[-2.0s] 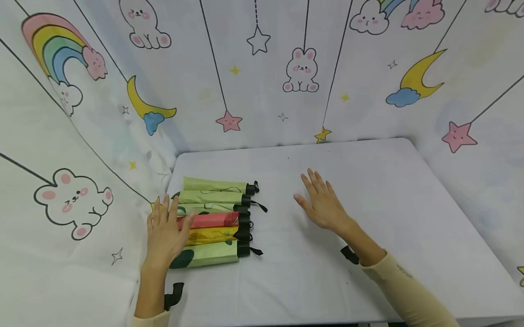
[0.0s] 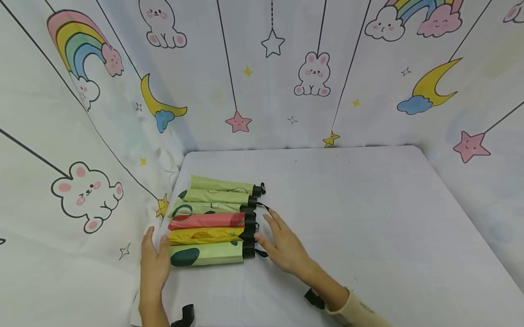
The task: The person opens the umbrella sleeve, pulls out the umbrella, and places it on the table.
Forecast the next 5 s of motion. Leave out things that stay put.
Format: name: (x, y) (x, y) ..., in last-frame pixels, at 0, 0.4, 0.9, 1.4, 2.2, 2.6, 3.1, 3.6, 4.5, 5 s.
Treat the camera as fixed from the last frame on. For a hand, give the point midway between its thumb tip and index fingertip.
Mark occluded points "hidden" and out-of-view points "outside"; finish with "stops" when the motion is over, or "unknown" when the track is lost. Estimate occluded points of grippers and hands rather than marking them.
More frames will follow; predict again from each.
black folded umbrella with orange-yellow patterned tip: (248, 250) (248, 250) (248, 250) (248, 250) (247, 252) (245, 251) (245, 252) (246, 252) (255, 251) (262, 250)
left hand: (156, 232) (153, 240) (153, 244) (157, 247) (156, 246) (155, 247) (155, 246) stops
right hand: (261, 226) (255, 234) (253, 245) (251, 252) (250, 255) (248, 253) (247, 253) (251, 251) (267, 248) (278, 247)

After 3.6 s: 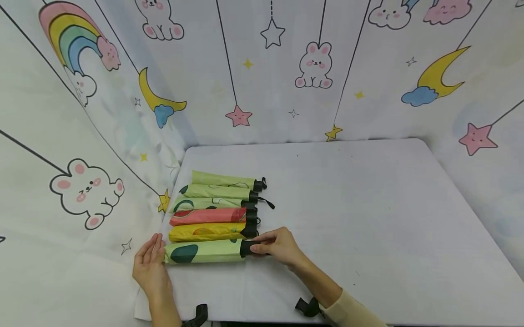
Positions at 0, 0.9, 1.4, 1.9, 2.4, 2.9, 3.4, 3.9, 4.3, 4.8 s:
black folded umbrella with orange-yellow patterned tip: (247, 248) (257, 247) (264, 246) (270, 246) (273, 246) (281, 245) (287, 246) (289, 244) (294, 246) (302, 247)
right hand: (252, 246) (269, 244) (279, 243) (289, 244) (298, 243) (312, 242) (322, 243) (331, 242) (339, 245) (347, 245)

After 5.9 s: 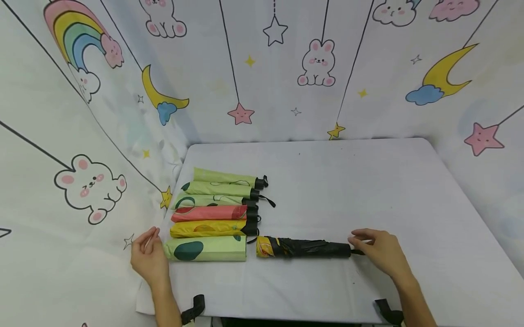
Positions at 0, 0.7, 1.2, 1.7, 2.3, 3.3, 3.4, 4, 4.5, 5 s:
left hand: (154, 233) (163, 223) stops
right hand: (352, 238) (327, 224) (303, 218) (280, 218) (260, 223) (253, 229) (253, 228) (247, 223) (247, 221) (254, 218)

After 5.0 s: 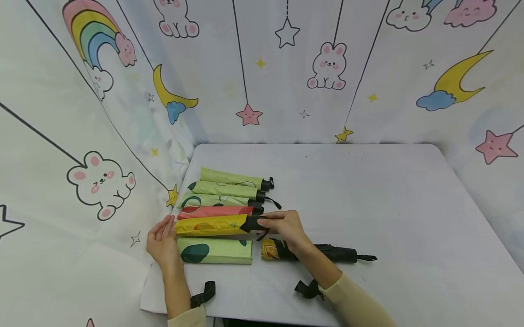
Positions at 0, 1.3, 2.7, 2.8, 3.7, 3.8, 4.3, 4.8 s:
black folded umbrella with yellow tip: (254, 223) (265, 224) (280, 226) (281, 226) (298, 226) (301, 227) (309, 232) (315, 234)
right hand: (260, 219) (285, 219) (310, 223) (311, 223) (332, 225) (334, 226) (346, 230) (352, 232)

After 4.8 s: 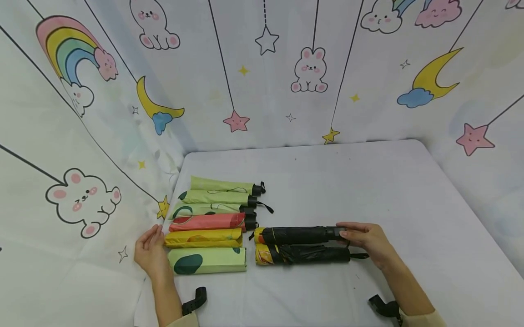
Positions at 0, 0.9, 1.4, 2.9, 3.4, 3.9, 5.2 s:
black folded umbrella with pink-red tip: (251, 221) (251, 221) (251, 221) (247, 218) (244, 214) (242, 214) (249, 211)
left hand: (157, 230) (163, 220) stops
right hand: (343, 230) (291, 220) (261, 217) (251, 221) (243, 212) (242, 211) (263, 205)

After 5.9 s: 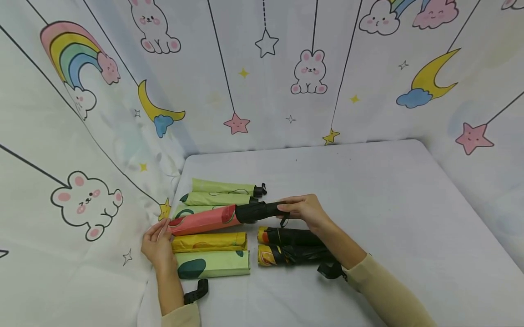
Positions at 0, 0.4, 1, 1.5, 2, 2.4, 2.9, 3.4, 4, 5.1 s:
black folded umbrella with pink-red tip: (260, 212) (264, 211) (271, 211) (277, 210) (283, 212) (290, 213) (297, 218) (300, 220) stops
left hand: (165, 225) (165, 224) (165, 224) (164, 224) (164, 225) (164, 225) (165, 226) (164, 224) (169, 209) (174, 209)
right hand: (279, 205) (288, 205) (302, 204) (312, 205) (322, 207) (331, 210) (338, 214) (338, 217) (300, 207) (250, 220)

